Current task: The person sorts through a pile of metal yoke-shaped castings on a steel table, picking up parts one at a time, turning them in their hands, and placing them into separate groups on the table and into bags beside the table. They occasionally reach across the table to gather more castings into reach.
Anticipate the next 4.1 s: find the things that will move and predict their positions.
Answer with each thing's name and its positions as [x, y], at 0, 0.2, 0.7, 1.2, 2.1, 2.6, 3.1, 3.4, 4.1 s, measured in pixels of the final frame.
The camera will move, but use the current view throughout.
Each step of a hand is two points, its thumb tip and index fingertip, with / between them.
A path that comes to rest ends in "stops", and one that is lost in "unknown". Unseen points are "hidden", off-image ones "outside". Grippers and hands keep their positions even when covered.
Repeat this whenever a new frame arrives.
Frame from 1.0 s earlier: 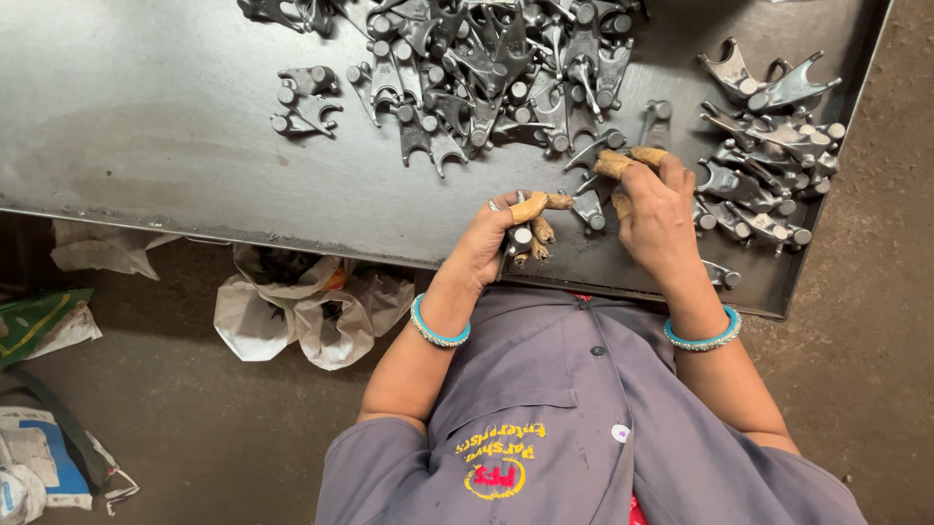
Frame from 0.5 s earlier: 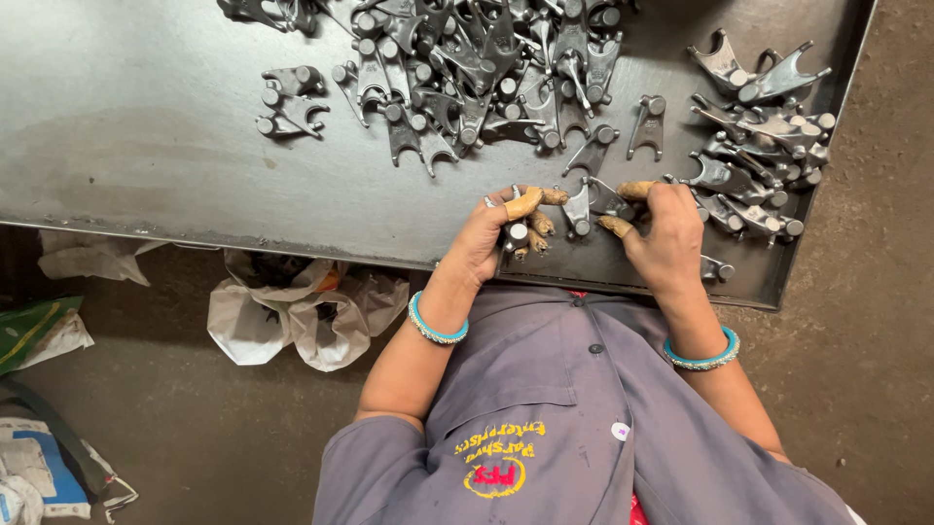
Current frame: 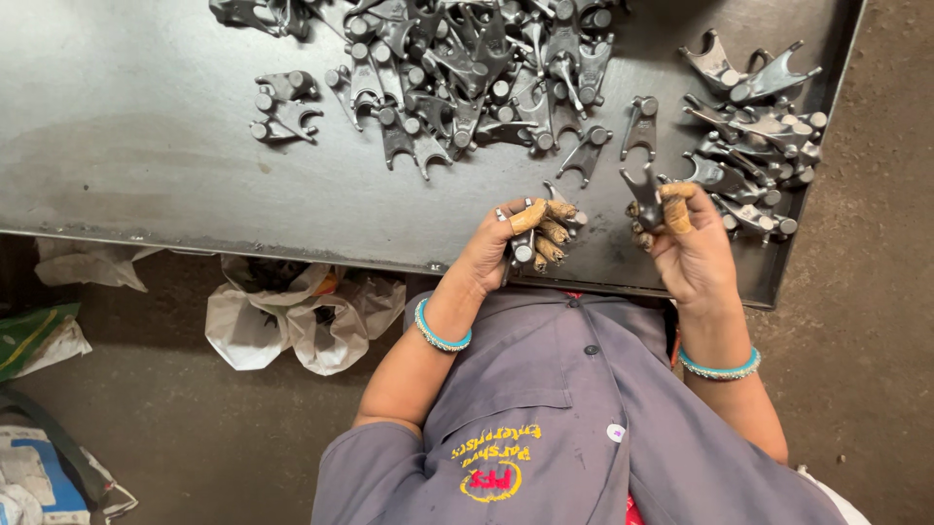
bunch of metal yoke castings: [520, 248] [521, 247] [529, 245] [483, 223] [527, 241] [526, 249] [517, 247] [515, 245] [537, 254]
grey metal yoke casting: [645, 197] [640, 195] [601, 203] [497, 197] hidden hidden hidden hidden hidden
grey metal yoke casting: [566, 210] [566, 210] [566, 210] [566, 210] [594, 207] [535, 230] [524, 231] [523, 231] hidden
grey metal yoke casting: [585, 153] [585, 153] [585, 153] [585, 153] [585, 153] [586, 163] [578, 189] [610, 186] [549, 229]
left hand: [537, 207]/[563, 210] [540, 208]/[564, 211] [535, 196]/[573, 204] [467, 167]/[504, 175] [527, 189]/[558, 192] [508, 178]/[560, 200] [497, 184]/[545, 201] [498, 184]/[549, 188] [525, 190]/[579, 199]
right hand: [670, 205]/[666, 197] [675, 196]/[655, 196] [633, 211]/[622, 208] [550, 235]/[581, 201] [615, 221]/[620, 202] [597, 181]/[597, 149] [592, 205]/[602, 178] [628, 200]/[629, 184] [619, 151]/[639, 126]

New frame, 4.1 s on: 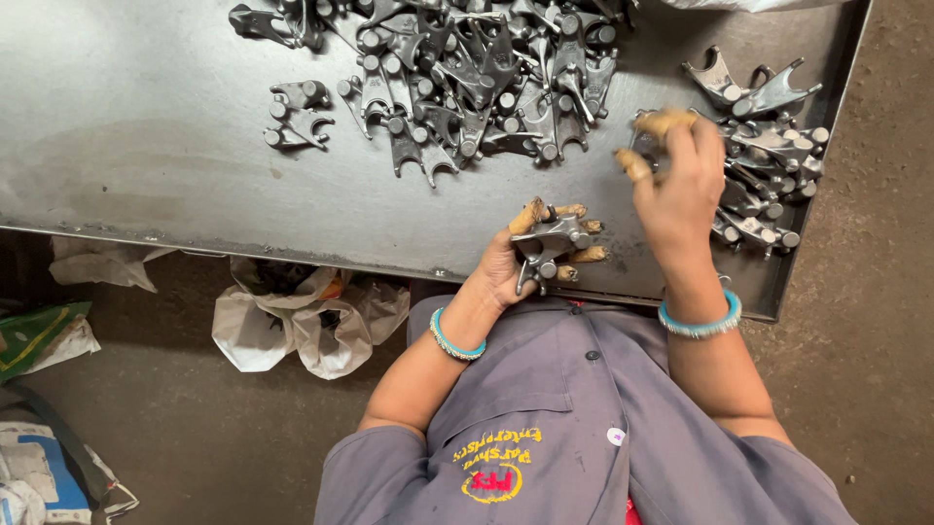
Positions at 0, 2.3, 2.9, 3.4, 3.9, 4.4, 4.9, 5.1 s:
grey metal yoke casting: hidden hidden hidden [603, 216] [650, 219] [546, 253] [499, 228] [509, 233]
grey metal yoke casting: hidden hidden hidden [538, 203] [590, 204] [582, 202] [604, 233] [594, 235]
grey metal yoke casting: hidden hidden hidden [545, 185] [600, 185] stops
grey metal yoke casting: hidden hidden [535, 142] [569, 153] stops
right hand: [622, 163]/[641, 138] [722, 10]/outside [550, 181]/[560, 131] [601, 236]/[621, 212] [667, 226]/[659, 210] [616, 218]/[624, 201] [616, 241]/[633, 218] [587, 242]/[593, 220]

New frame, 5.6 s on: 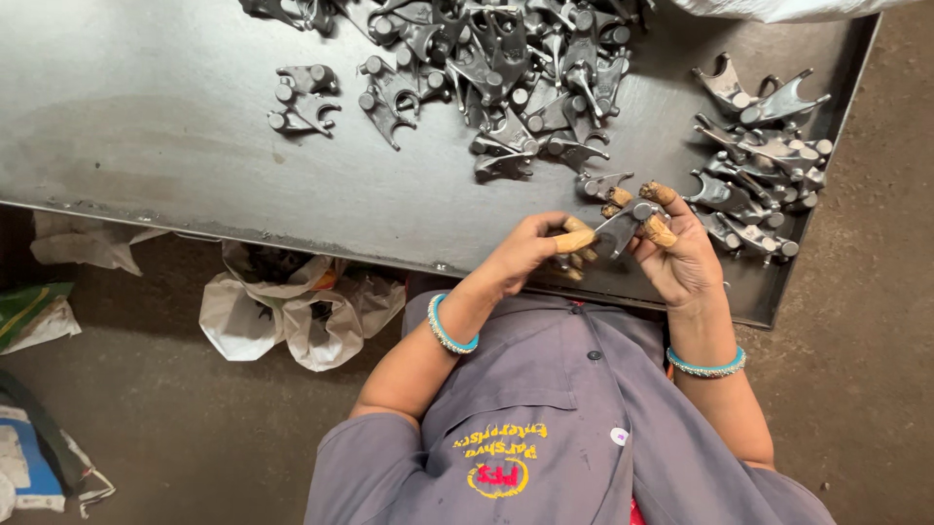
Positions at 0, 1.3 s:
grey metal yoke casting: [563, 251] [522, 229]
grey metal yoke casting: [622, 227] [510, 218]
left hand: [581, 237]/[592, 235] [497, 186]/[543, 182]
right hand: [656, 221]/[653, 189] [595, 205]/[603, 181]

